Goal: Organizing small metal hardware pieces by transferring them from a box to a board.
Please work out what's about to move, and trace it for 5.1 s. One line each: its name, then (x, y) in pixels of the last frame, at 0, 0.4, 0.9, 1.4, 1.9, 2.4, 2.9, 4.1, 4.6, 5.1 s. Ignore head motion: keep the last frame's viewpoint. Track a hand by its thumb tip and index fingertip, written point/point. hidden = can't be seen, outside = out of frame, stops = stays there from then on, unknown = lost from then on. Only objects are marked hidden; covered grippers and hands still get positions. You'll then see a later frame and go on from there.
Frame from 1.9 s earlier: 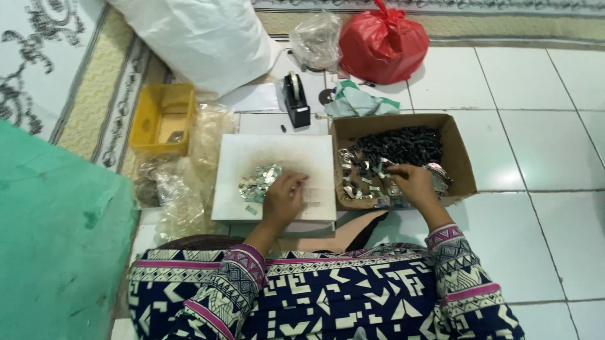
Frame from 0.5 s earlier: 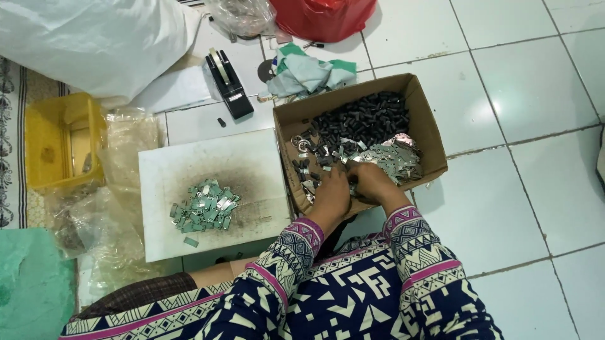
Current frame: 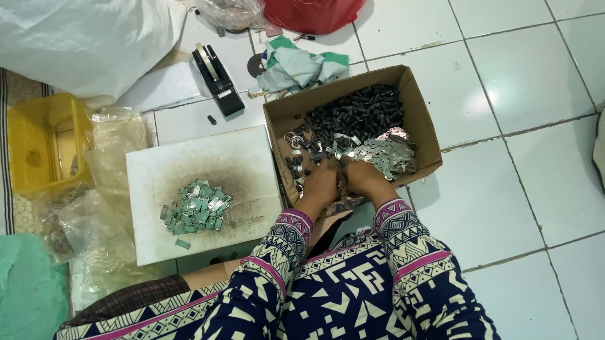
bunch of small flat metal pieces: hidden (341, 177) (335, 168) (313, 181) (227, 210) (197, 216) hidden hidden hidden hidden
left hand: (333, 189)/(332, 177) (338, 185)/(336, 186) (331, 164)/(329, 159) (308, 176)/(304, 169) (221, 217)/(217, 203) (164, 212)/(161, 196) (236, 208)/(239, 197) (322, 184)/(323, 175) (322, 184)/(321, 183) (323, 180)/(321, 183)
right hand: (348, 192)/(348, 176) (347, 191)/(347, 183) (337, 170)/(339, 163) (318, 177)/(317, 174) (227, 199)/(231, 199) (208, 207)/(203, 193) (351, 194)/(347, 183) (340, 187)/(336, 175) (335, 190)/(339, 177) (337, 188)/(342, 175)

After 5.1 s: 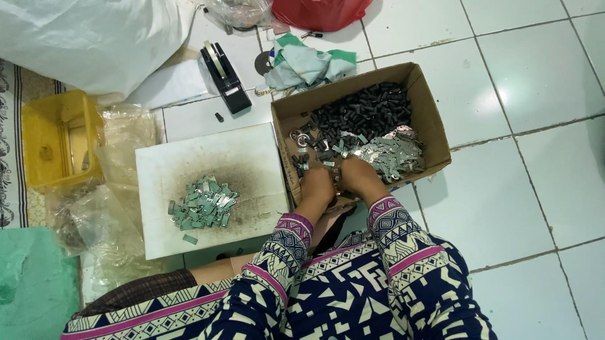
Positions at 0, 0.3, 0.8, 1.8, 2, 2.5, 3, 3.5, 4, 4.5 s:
bunch of small flat metal pieces: (337, 176) (336, 176) (334, 169) (330, 157) (329, 161) (328, 161) (327, 160) (326, 159) (332, 153) (260, 185)
left hand: (327, 179)/(325, 183) (328, 178)/(327, 180) (329, 175)/(327, 173) (328, 160)/(324, 155) (324, 160)/(321, 155) (320, 158)/(318, 153) (320, 158)/(318, 153) (323, 158)/(321, 153) (328, 149)/(327, 142) (252, 187)/(246, 177)
right hand: (341, 188)/(347, 175) (341, 188)/(346, 177) (342, 182)/(340, 176) (337, 158)/(335, 152) (340, 173)/(340, 163) (338, 174)/(343, 168) (336, 169)/(336, 161) (333, 172)/(336, 163) (337, 165)/(336, 156) (268, 193)/(270, 176)

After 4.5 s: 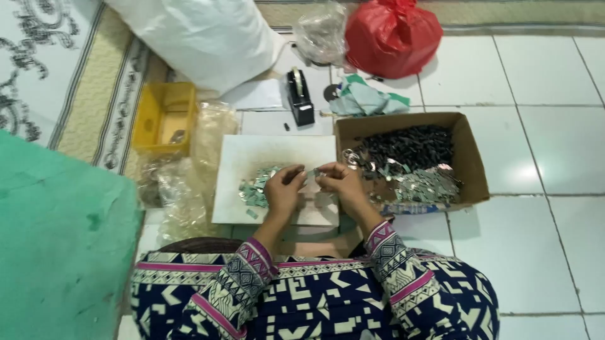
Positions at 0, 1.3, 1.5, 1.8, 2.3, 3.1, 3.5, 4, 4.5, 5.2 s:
left hand: (305, 175)/(300, 167) (364, 197)/(370, 191) (364, 189)/(366, 184) (361, 200)/(356, 193) (356, 202)/(352, 191) (361, 198)/(360, 182) (357, 193)/(361, 180) (360, 197)/(362, 194) stops
right hand: (316, 181)/(319, 170) (383, 216)/(382, 217) (383, 213)/(385, 215) (371, 201)/(376, 198) (369, 201)/(373, 196) (424, 171)/(429, 163) (384, 196)/(382, 192) (380, 198)/(383, 195) (406, 182)/(401, 176) (413, 187)/(408, 183)

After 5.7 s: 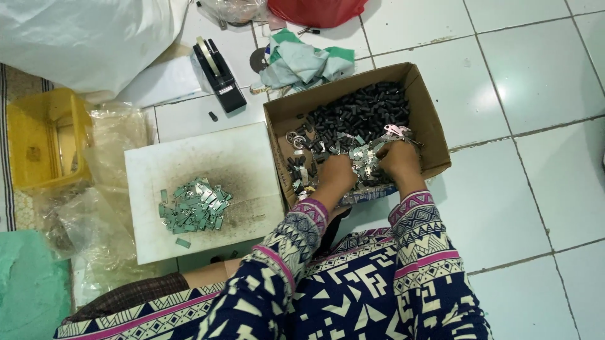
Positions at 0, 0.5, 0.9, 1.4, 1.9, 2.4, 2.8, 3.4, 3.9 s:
bunch of small flat metal pieces: hidden hidden (366, 164) (365, 163) (360, 160) (359, 165) (345, 175) (226, 217) (224, 215)
left hand: (347, 169)/(347, 173) (365, 177)/(359, 166) (363, 175)/(362, 163) (360, 173)/(360, 167) (358, 160)/(357, 155) (350, 160)/(352, 155) (338, 168)/(333, 167) (219, 214)/(220, 208) (199, 201)/(203, 190)
right hand: (384, 163)/(379, 156) (384, 162)/(381, 160) (377, 163)/(375, 160) (375, 171)/(366, 163) (365, 162)/(364, 155) (371, 157)/(364, 153) (357, 163)/(352, 163) (234, 212)/(236, 204) (319, 181)/(315, 169)

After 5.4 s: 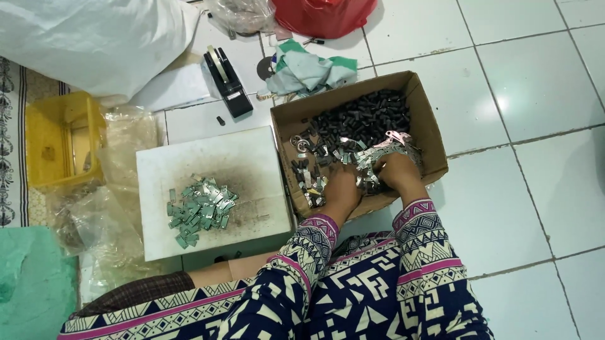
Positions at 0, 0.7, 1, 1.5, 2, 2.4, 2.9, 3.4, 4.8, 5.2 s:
right hand: (382, 177)/(376, 170) (379, 171)/(376, 172) (382, 171)/(382, 172) (385, 167)/(385, 169) (366, 177)/(367, 174) (371, 182)/(369, 176) (366, 189)/(364, 179) (364, 185)/(363, 180) (363, 183)/(358, 174) (362, 188)/(359, 181)

